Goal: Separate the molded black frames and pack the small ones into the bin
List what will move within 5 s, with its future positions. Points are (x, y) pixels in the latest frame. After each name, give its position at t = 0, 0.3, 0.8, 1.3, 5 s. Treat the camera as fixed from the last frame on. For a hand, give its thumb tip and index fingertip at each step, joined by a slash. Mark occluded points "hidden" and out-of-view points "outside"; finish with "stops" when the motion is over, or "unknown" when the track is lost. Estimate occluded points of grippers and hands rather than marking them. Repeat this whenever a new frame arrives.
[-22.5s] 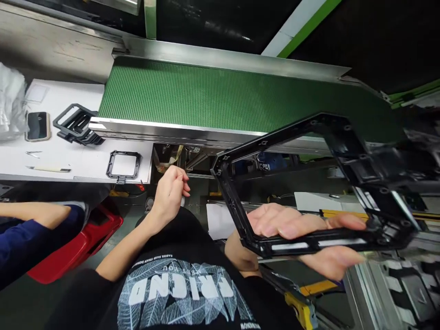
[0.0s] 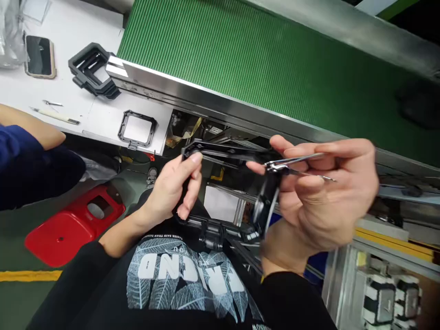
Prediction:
large black molded plastic frame: (227, 192) (215, 177) (239, 185) (224, 219) (282, 310)
silver nail clipper: (294, 166) (256, 190) (281, 188) (254, 218) outside
left hand: (205, 151)/(197, 177) (200, 142)/(206, 153) (225, 169)/(220, 161) (248, 210)/(218, 199) (276, 224)/(289, 263)
right hand: (295, 180)/(324, 158) (258, 202)/(288, 184) (284, 194)/(305, 184) (259, 225)/(264, 205) outside

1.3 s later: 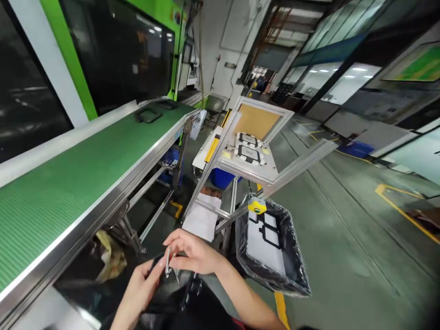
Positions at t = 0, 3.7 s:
large black molded plastic frame: (172, 286) (209, 298)
silver nail clipper: (168, 261) (231, 254)
left hand: (165, 259)/(156, 281) (161, 261)/(186, 265)
right hand: (170, 264)/(165, 241) (226, 267)/(236, 238)

